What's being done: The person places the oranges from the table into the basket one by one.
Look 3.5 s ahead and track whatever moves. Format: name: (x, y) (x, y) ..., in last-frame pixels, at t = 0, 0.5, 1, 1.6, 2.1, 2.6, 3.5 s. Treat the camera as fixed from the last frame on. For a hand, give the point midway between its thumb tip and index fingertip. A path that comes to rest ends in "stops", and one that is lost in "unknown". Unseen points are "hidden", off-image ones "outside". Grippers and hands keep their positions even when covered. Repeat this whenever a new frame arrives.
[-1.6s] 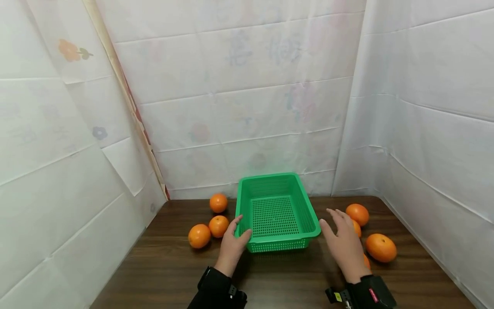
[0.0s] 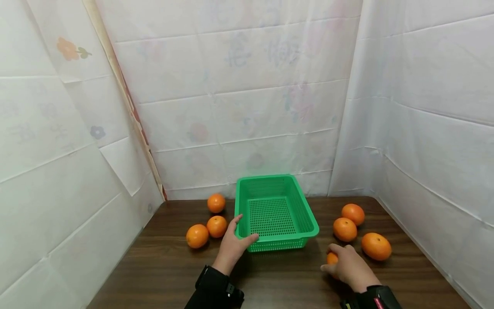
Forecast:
orange: (340, 260) (340, 258) (339, 254) (338, 245) (334, 234) (328, 225) (318, 216)
right hand: (318, 260) (321, 257) (323, 252) (322, 241) (320, 229) (313, 220) (304, 210)

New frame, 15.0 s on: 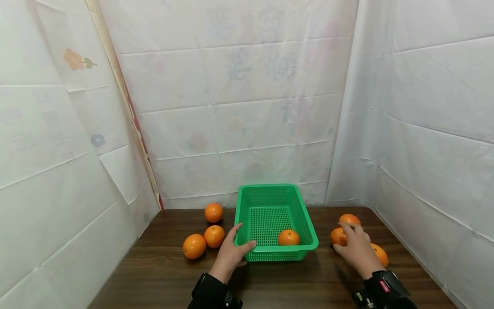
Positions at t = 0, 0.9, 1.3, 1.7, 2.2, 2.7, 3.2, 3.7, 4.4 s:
orange: (342, 239) (341, 237) (341, 237) (338, 242) (337, 247) (335, 252) (333, 261) (333, 256) (332, 236)
right hand: (331, 234) (326, 234) (325, 237) (321, 242) (320, 248) (317, 253) (314, 264) (316, 258) (317, 235)

